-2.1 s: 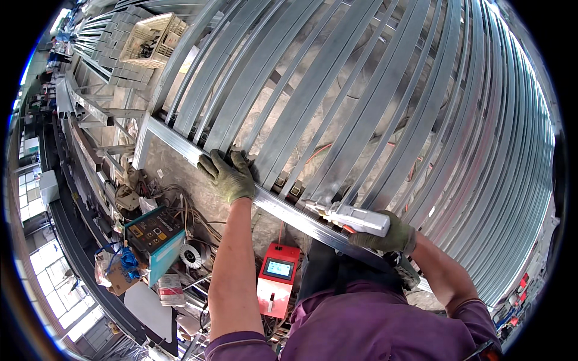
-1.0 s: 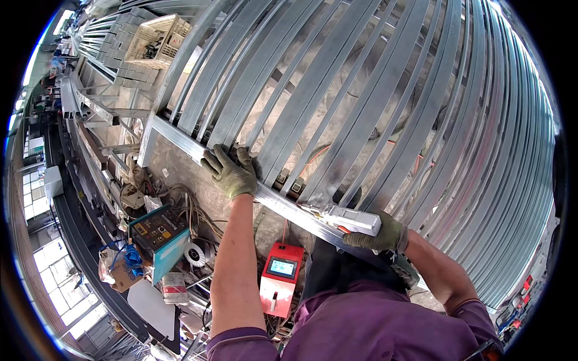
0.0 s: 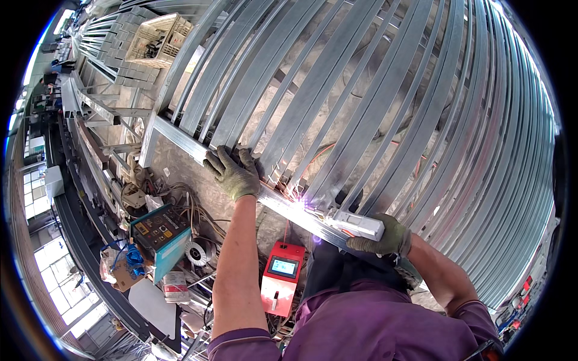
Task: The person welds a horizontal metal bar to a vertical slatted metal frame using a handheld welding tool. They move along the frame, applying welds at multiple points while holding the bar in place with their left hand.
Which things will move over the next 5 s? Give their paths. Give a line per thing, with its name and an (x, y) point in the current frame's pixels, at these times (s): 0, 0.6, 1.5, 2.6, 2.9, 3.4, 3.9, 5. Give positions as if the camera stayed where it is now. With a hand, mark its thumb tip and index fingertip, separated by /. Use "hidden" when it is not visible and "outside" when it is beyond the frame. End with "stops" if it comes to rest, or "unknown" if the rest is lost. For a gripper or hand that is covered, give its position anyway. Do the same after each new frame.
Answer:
silver handheld laser welding gun: (355, 224) (357, 225) (361, 227) (362, 228) (363, 228) (365, 229) (366, 230) (370, 232)
right hand: (350, 248)/(352, 230) (352, 246)/(355, 235) (356, 252)/(360, 233) (358, 254)/(359, 234) (358, 254)/(360, 233) (360, 255)/(362, 233) (361, 256)/(364, 237) (365, 256)/(366, 237)

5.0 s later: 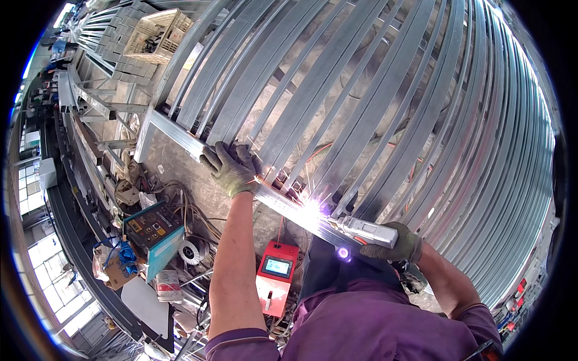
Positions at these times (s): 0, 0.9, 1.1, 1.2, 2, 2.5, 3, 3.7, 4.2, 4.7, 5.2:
silver handheld laser welding gun: (369, 231) (371, 234) (370, 233) (370, 235) (371, 235) (372, 237) (387, 231) (344, 210) (346, 216) (336, 212) (337, 213)
right hand: (365, 255)/(365, 237) (367, 258)/(367, 238) (367, 258)/(366, 238) (367, 258)/(366, 239) (368, 258)/(369, 241) (370, 259)/(372, 245) (375, 256)/(377, 240) (339, 237)/(346, 220) (338, 239)/(345, 224) (331, 235)/(337, 222) (333, 237)/(341, 225)

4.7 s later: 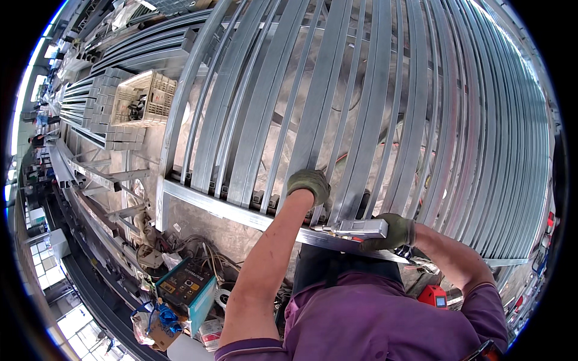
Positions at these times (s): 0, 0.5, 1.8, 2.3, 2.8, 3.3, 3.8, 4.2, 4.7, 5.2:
silver handheld laser welding gun: (361, 228) (362, 229) (368, 232) (359, 230) (347, 211) (341, 217) (326, 218) (327, 219) stops
left hand: (327, 187)/(316, 184) (326, 187)/(316, 184) (327, 186)/(316, 185) (305, 170)/(286, 169) (307, 176)/(287, 173) stops
right hand: (364, 250)/(365, 237) (365, 252)/(369, 238) (371, 254)/(372, 239) (360, 254)/(361, 237) (348, 235)/(344, 217) (343, 240)/(339, 223) (327, 243)/(326, 226) (329, 243)/(329, 226) (330, 244)/(333, 227) (332, 244)/(335, 228)

